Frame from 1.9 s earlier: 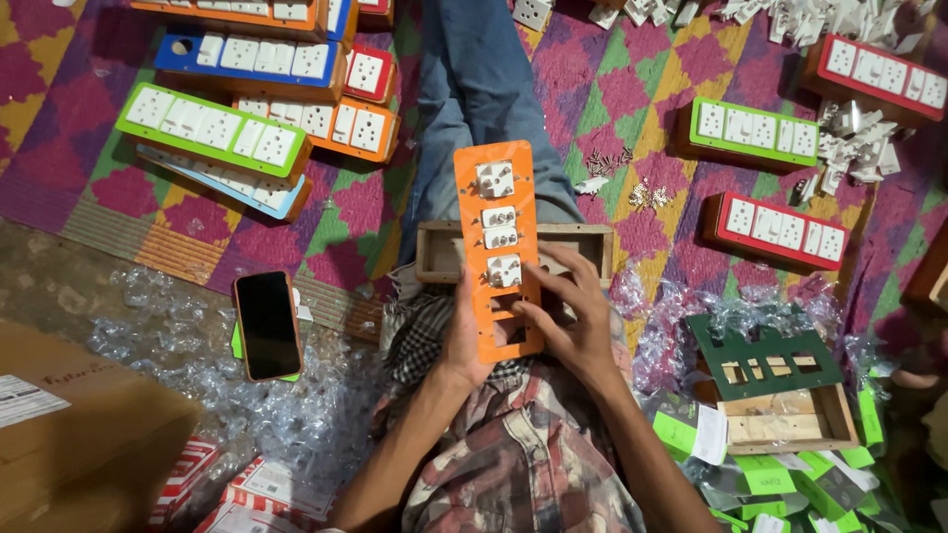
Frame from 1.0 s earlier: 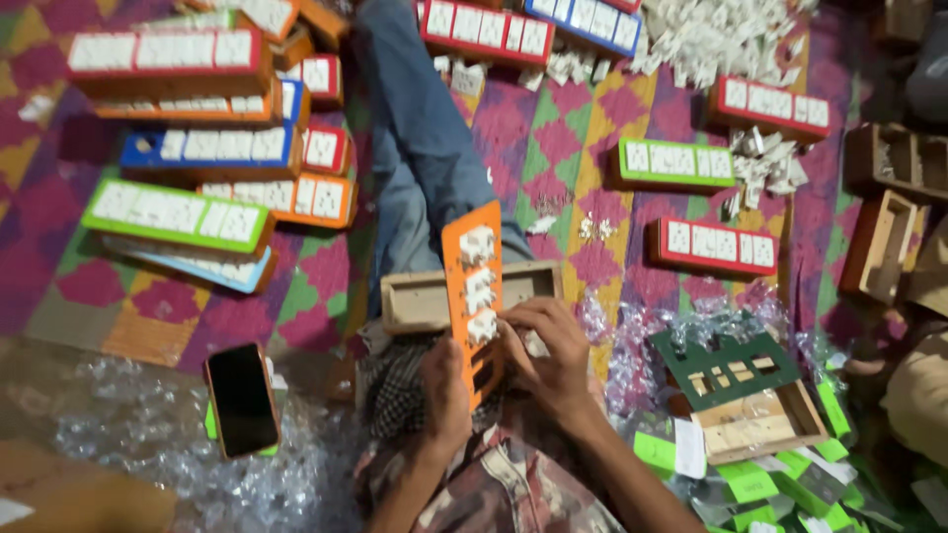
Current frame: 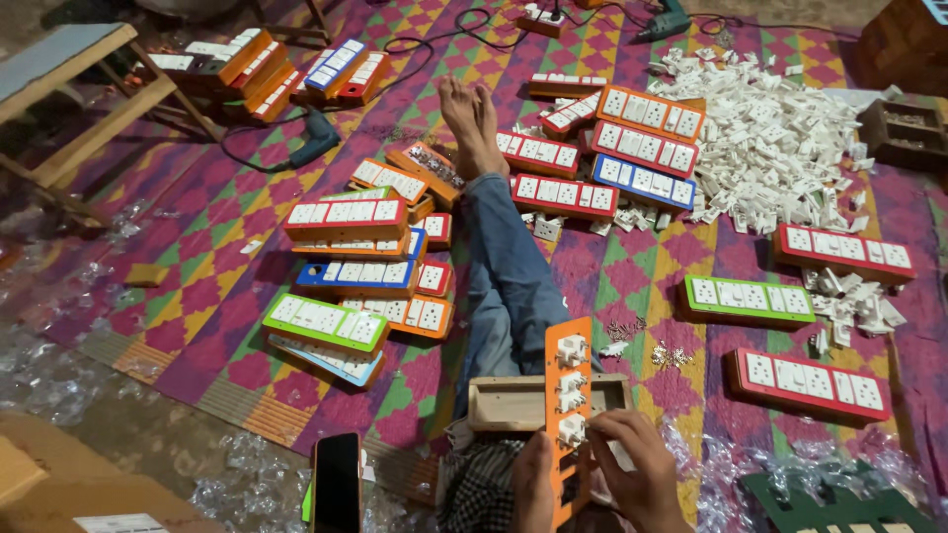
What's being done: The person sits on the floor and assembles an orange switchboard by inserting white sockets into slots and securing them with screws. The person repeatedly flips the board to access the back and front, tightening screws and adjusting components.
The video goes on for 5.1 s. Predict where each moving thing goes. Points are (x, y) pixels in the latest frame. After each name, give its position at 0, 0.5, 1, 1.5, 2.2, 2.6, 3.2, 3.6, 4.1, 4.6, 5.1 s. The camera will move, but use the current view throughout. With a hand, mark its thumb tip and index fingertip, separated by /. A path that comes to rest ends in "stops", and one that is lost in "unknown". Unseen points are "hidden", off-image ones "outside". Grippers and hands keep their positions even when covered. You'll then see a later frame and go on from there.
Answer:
orange switchboard faceplate with white sockets: (569, 419) (566, 421) (568, 422) (570, 424) (564, 424) (557, 422) (552, 414) (550, 412) (552, 413) (556, 412) (564, 412)
left hand: (542, 430)/(569, 420) (535, 430)/(566, 422) (537, 427)/(572, 421) (536, 438)/(579, 442) (532, 438)/(566, 446) (526, 437)/(575, 434) (523, 431)/(574, 425) (520, 428)/(569, 419) (522, 427)/(576, 420) (525, 430)/(574, 425) (529, 433)/(571, 427)
right hand: (592, 435)/(596, 418) (592, 435)/(596, 419) (591, 432)/(594, 420) (593, 441)/(596, 422) (590, 436)/(590, 427) (616, 434)/(619, 428) (678, 371)/(686, 367) (677, 354)/(682, 345) (672, 355)/(672, 358) (631, 436)/(632, 424) (586, 434)/(586, 424)

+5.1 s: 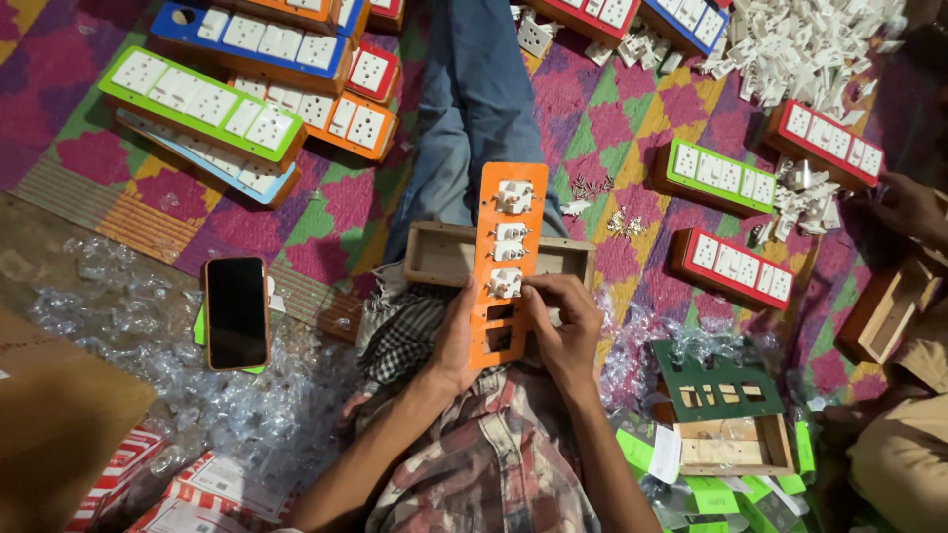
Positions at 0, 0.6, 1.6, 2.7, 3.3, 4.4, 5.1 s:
left hand: (466, 280)/(509, 278) (463, 279)/(507, 275) (456, 278)/(510, 280) (455, 274)/(507, 275) (454, 272)/(507, 274) (450, 276)/(502, 276) (487, 315)/(473, 260)
right hand: (528, 291)/(531, 281) (526, 291)/(530, 279) (506, 316)/(525, 286) (505, 313)/(518, 298) (504, 313)/(520, 298) (502, 315)/(523, 291) (566, 332)/(559, 305)

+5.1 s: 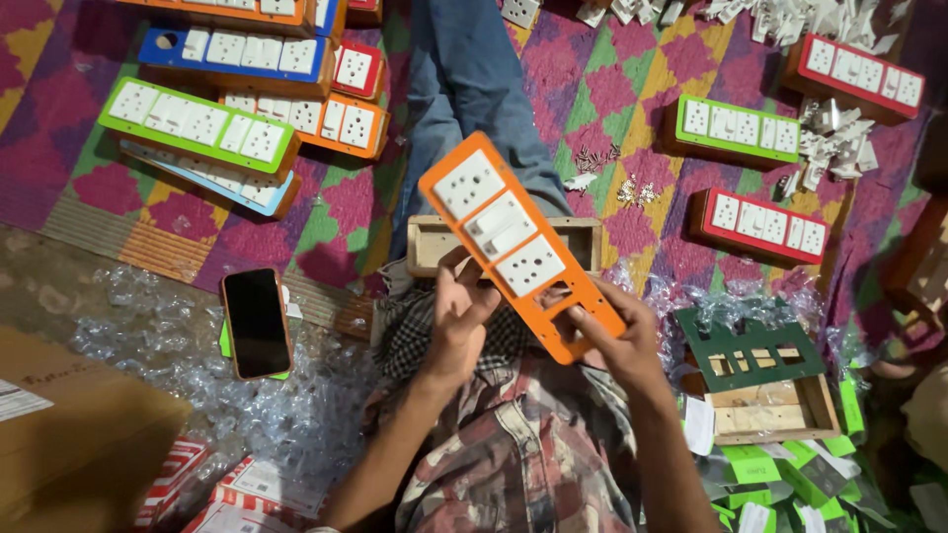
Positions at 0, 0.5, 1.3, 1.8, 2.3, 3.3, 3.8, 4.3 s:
orange switchboard faceplate with white sockets: (520, 249) (471, 267) (449, 257) (446, 258) (476, 269) (486, 275) (480, 270) (479, 267)
white switch module: (579, 182) (579, 182) (590, 190) (681, 191) (638, 249) (534, 276) (525, 271) (524, 267)
left hand: (495, 302)/(476, 248) (467, 281)/(458, 259) (453, 271)/(440, 247) (449, 269)/(435, 246) (477, 283)/(466, 259) (494, 288)/(489, 272) (481, 278)/(472, 257) (480, 273)/(476, 258)
right hand: (580, 311)/(572, 284) (682, 234)/(638, 235) (573, 181)/(581, 171) (667, 212)/(702, 187) (628, 272)/(645, 215) (540, 281)/(549, 239) (618, 216)/(630, 205) (581, 159)/(590, 150)

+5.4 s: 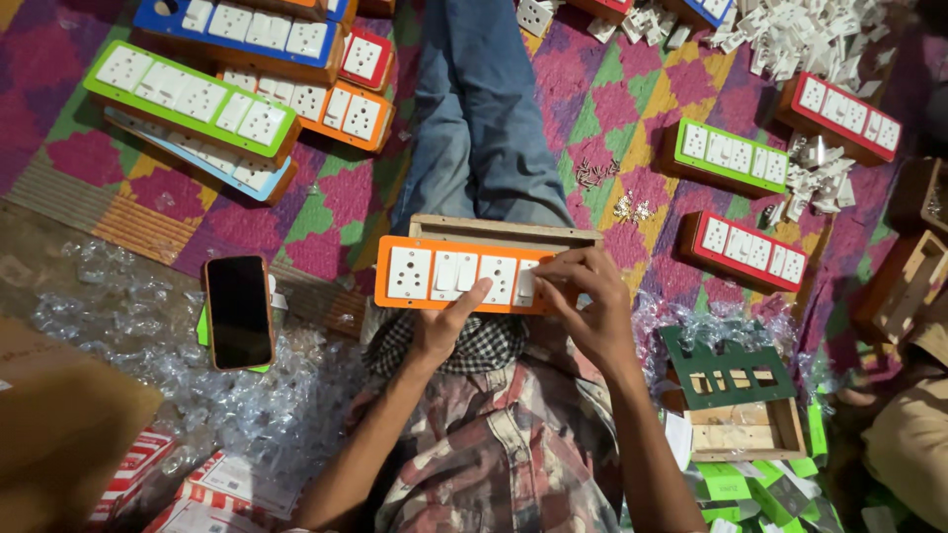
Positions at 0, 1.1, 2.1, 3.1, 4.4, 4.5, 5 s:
orange switchboard faceplate with white sockets: (477, 277) (483, 290) (529, 294) (483, 284) (495, 290) stops
white switch module: (526, 283) (532, 291) (572, 298) (483, 246) (498, 260) stops
left hand: (483, 287)/(479, 272) (490, 304)/(495, 298) (553, 358)/(558, 302) (442, 262)/(503, 240) (448, 278)/(516, 269) (453, 282)/(515, 273) (459, 278)/(517, 269)
right hand: (543, 285)/(541, 272) (544, 282)/(553, 262) (620, 280)/(615, 278) (618, 206)/(630, 191) (548, 272)/(556, 259) (539, 271)/(543, 255) (527, 269)/(528, 254)

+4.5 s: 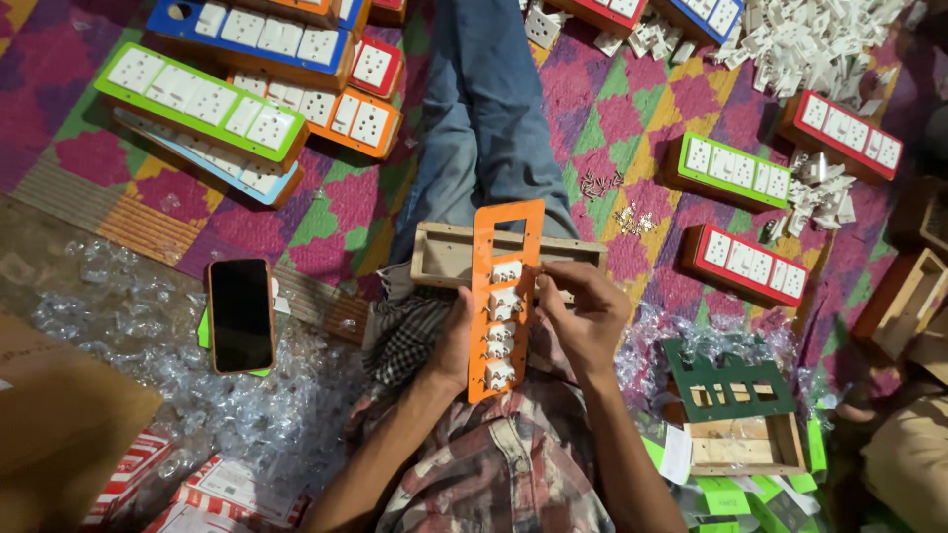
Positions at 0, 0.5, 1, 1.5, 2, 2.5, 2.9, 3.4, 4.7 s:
orange switchboard faceplate with white sockets: (502, 301) (503, 301) (505, 299) (505, 298) (502, 293) (502, 297) (507, 293) (513, 311) (535, 319)
white switch module: (507, 271) (508, 270) (509, 269) (508, 268) (506, 257) (513, 262) (519, 264) (523, 282) (539, 314)
left hand: (458, 290)/(520, 282) (465, 287)/(522, 278) (465, 282)/(518, 278) (465, 279)/(519, 274) (468, 268)/(509, 265) (478, 278)/(513, 257) (488, 278)/(514, 254) (492, 301)/(520, 273) (508, 360)/(526, 292)
right hand: (544, 281)/(549, 265) (532, 278)/(533, 264) (531, 276)/(538, 261) (531, 272)/(537, 259) (527, 265)/(534, 251) (540, 271)/(544, 254) (544, 272)/(553, 260) (543, 285)/(553, 274) (550, 309)/(567, 299)

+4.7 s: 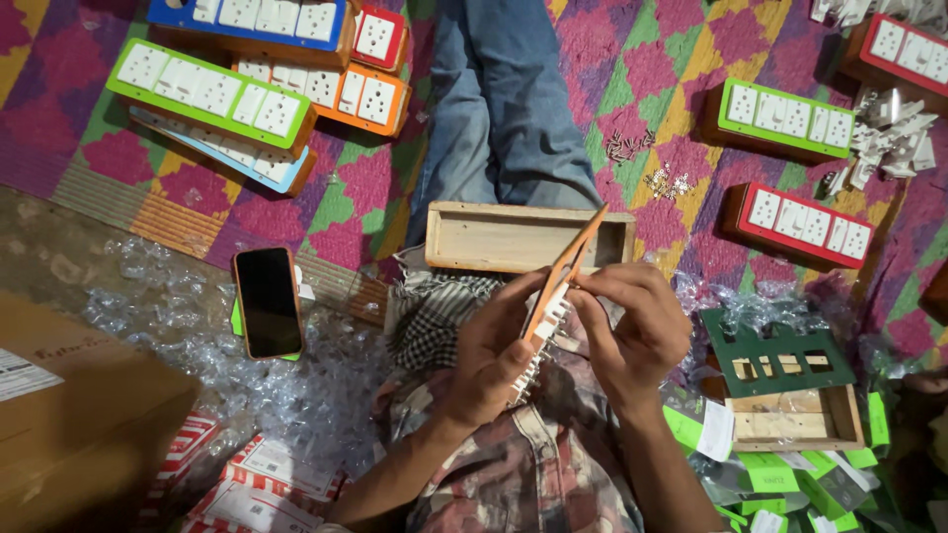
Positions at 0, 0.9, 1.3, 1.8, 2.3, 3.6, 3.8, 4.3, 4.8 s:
orange switchboard faceplate with white sockets: (554, 301) (562, 311) (571, 310) (569, 324) (563, 315) (580, 341) (587, 340) (535, 316) (508, 301)
white switch module: (558, 295) (561, 302) (562, 304) (559, 317) (559, 308) (567, 334) (573, 334) (547, 291) (509, 257)
left hand: (524, 346)/(545, 271) (534, 372)/(552, 283) (543, 380)/(547, 285) (556, 396)/(554, 296) (535, 383)/(552, 291) (560, 408)/(552, 301) (569, 406)/(559, 295) (513, 327)/(541, 275) (454, 268)/(528, 256)
right hand: (571, 288)/(589, 277) (573, 301)/(588, 295) (579, 303)/(592, 296) (574, 310)/(583, 303) (571, 304)/(590, 297) (583, 310)/(581, 299) (586, 308)/(581, 301) (625, 279)/(589, 296) (538, 295)/(551, 273)

